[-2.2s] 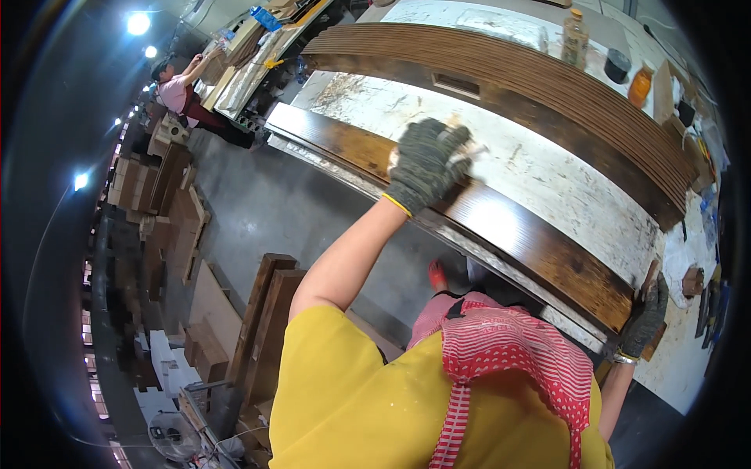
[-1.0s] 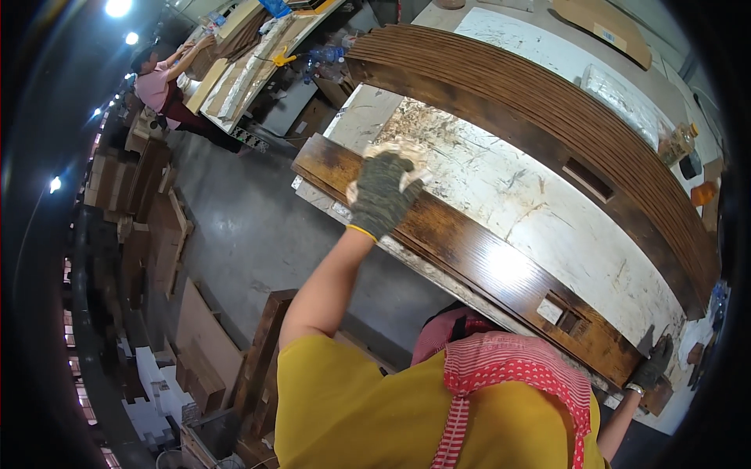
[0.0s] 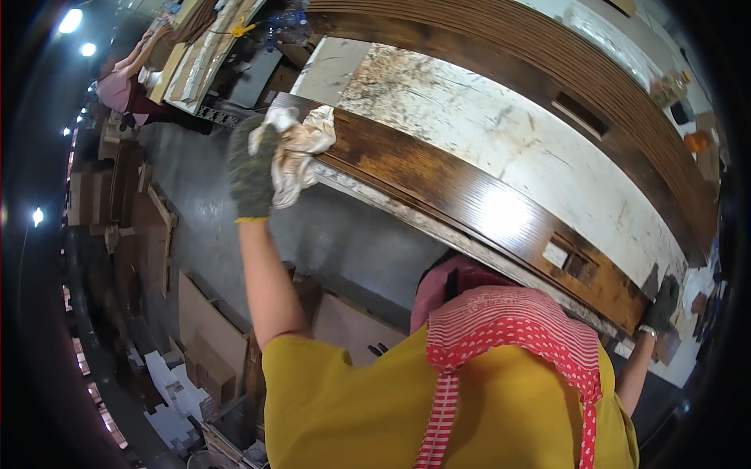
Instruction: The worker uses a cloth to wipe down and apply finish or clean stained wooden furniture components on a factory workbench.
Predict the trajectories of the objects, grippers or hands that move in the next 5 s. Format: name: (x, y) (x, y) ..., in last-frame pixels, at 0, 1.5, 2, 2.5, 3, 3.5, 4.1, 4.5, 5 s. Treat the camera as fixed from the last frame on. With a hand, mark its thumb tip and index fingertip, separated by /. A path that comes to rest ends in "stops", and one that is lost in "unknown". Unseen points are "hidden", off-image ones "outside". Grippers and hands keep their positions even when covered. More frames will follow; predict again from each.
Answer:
stained white cloth: (299, 143) (458, 195) (510, 237) (562, 254) (629, 323) (636, 331) (524, 90) (511, 90) (497, 89)
small brown sanding block: hidden (672, 301) (679, 308) (683, 320) (682, 324) (679, 316) (663, 310) (668, 307) (669, 304)
dark stained slotted plank: (610, 141) (610, 141) (610, 141) (610, 141) (610, 141) (610, 141) (614, 143) (607, 145) (595, 151)
left hand: (273, 130)/(263, 121) (473, 206)/(456, 189) (521, 251)/(509, 234) (561, 268)/(555, 243) (620, 339)/(629, 323) (644, 327)/(654, 308) (575, 110)/(568, 85) (556, 97)/(554, 83) (536, 128)/(533, 112)
right hand: (666, 281)/(668, 277) (675, 311)/(677, 299) (679, 318)/(681, 304) (676, 330)/(685, 319) (680, 335)/(683, 324) (677, 325)/(681, 315) (667, 317)/(667, 306) (672, 312)/(669, 304) (671, 311)/(669, 302)

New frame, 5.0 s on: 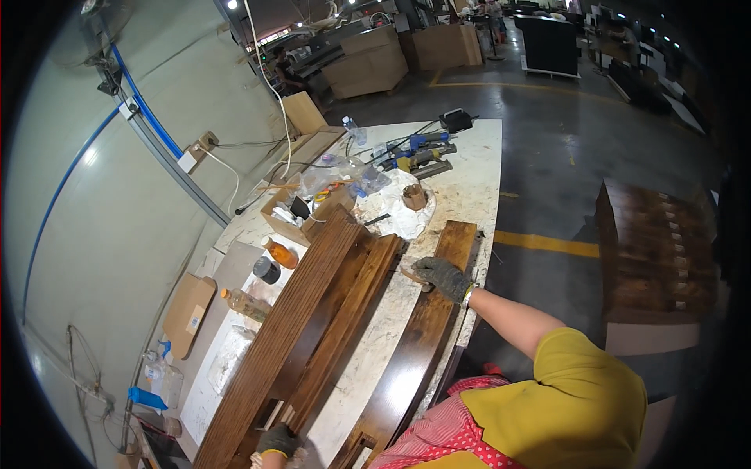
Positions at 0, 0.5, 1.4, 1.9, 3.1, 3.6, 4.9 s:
stained white cloth: (268, 458) (245, 458) outside outside outside outside (406, 324)
small brown sanding block: (412, 274) (411, 286) (374, 326) (344, 352) (456, 204) (447, 210) (485, 226)
dark stained slotted plank: (307, 387) (301, 389) (278, 394) (359, 418) (370, 416) (371, 408) (374, 403)
left hand: (294, 437)/(285, 433) (278, 430)/(269, 431) (237, 449)/(231, 451) (335, 457)/(324, 451) (376, 468)/(340, 448) (347, 444)/(319, 428) (420, 313)/(397, 308)
right hand: (415, 271)/(412, 270) (416, 279)/(412, 283) (376, 333)/(368, 321) (350, 359)/(344, 348) (462, 198)/(456, 198) (453, 219)/(446, 206) (495, 230)/(482, 222)

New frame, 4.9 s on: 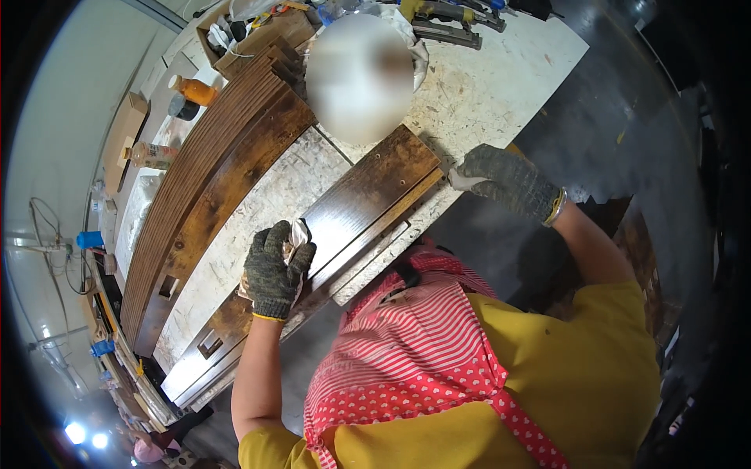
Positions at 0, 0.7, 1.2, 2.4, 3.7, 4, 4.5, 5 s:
stained white cloth: (293, 244) (296, 239) (244, 261) (255, 243) (236, 248) stops
small brown sanding block: (462, 179) (436, 179) (358, 245) (505, 163) (404, 65) (403, 68) (404, 74) (400, 77)
left hand: (307, 248)/(284, 227) (309, 246)/(288, 223) (254, 244)/(237, 221) (257, 250)/(254, 219) (349, 59)/(351, 66) (356, 71)/(354, 79) (356, 74)/(355, 81) (349, 73)/(350, 83)
right hand: (472, 195)/(462, 171) (437, 187)/(437, 167) (369, 250)/(375, 229) (523, 172)/(511, 158) (420, 55)/(405, 50) (415, 56)/(404, 51) (415, 61)/(402, 53) (417, 63)/(398, 58)

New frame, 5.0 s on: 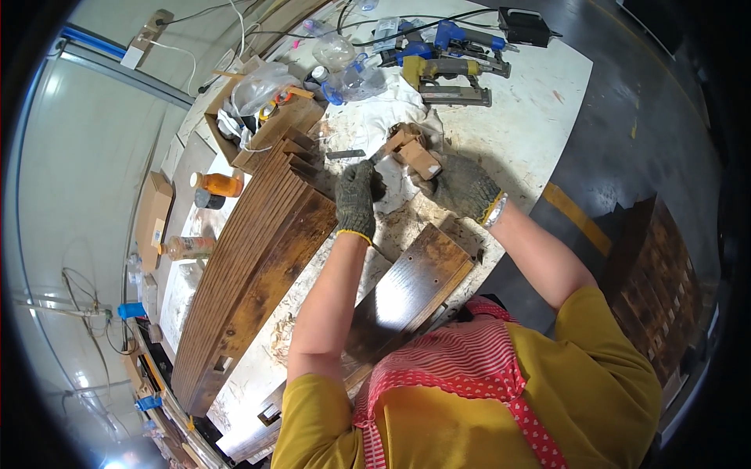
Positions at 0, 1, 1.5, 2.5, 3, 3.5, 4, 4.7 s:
small brown sanding block: (419, 159) (479, 153) (485, 258) (337, 384) (311, 410) (298, 406) (283, 424) (284, 424)
left hand: (368, 161)/(371, 171) (385, 137)/(369, 129) (288, 320)/(281, 301) (269, 389)/(268, 384) (267, 391)/(263, 380) (240, 416)/(238, 410) (240, 412)/(240, 405) (233, 427)/(228, 416)
right hand: (434, 142)/(414, 137) (482, 165)/(483, 142) (482, 273)/(491, 251) (350, 390)/(336, 380) (320, 417)/(311, 408) (307, 415)/(302, 408) (290, 428)/(280, 421) (289, 430)/(287, 424)

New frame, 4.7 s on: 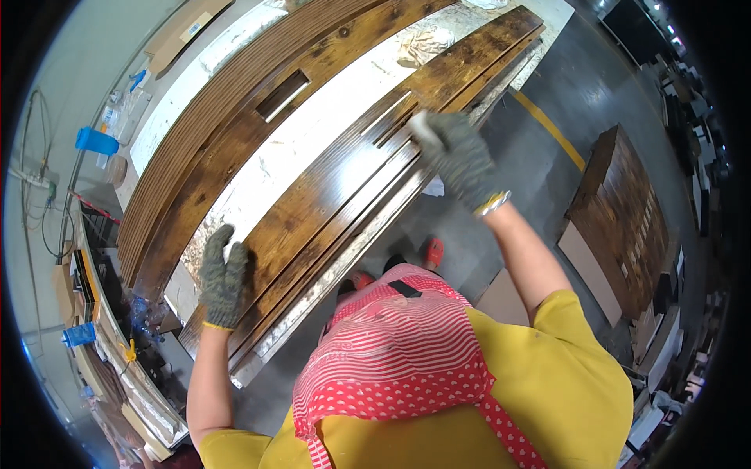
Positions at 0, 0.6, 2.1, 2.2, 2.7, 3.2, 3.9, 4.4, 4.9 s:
small brown sanding block: (421, 127) (370, 167) (211, 352) (209, 357) (176, 332) (172, 309) (214, 226) (528, 194) (538, 215)
left hand: (239, 248)/(230, 232) (215, 283)/(210, 275) (202, 319)/(199, 296) (205, 314)/(201, 291) (257, 358)/(242, 332) (260, 357)/(241, 333) (229, 355)/(218, 336) (244, 205)/(234, 165) (410, 58)/(424, 31)
right hand: (427, 141)/(429, 123) (378, 177)/(378, 163) (222, 363)/(215, 353) (221, 365)/(209, 356) (185, 337)/(177, 330) (182, 315)/(178, 313) (215, 241)/(221, 212) (538, 199)/(532, 193) (547, 219)/(540, 217)

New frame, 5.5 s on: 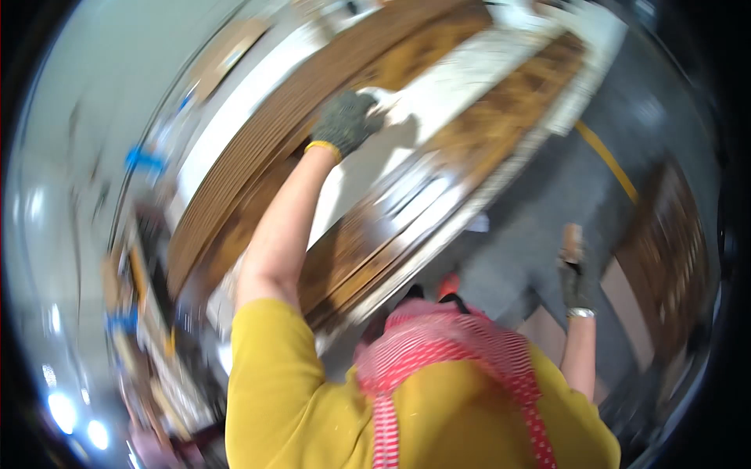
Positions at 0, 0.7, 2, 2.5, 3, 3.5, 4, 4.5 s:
stained white cloth: (378, 106) (260, 297) (272, 318) (245, 314) (218, 348) (233, 340) (352, 267) (249, 316)
small brown sanding block: (571, 243) (344, 167) (334, 195) (336, 192) (335, 194) (332, 196) (330, 200) (402, 113)
left hand: (381, 120)/(371, 105) (264, 301)/(245, 290) (282, 327)/(266, 323) (252, 324)/(236, 316) (220, 346)/(219, 345) (231, 333)/(228, 326) (373, 285)/(350, 265) (255, 320)/(241, 318)
right hand: (571, 259)/(575, 245) (351, 169)/(348, 159) (337, 193)/(332, 186) (340, 189)/(334, 183) (338, 193)/(335, 185) (337, 195)/(334, 188) (333, 201)/(329, 192) (405, 104)/(398, 105)

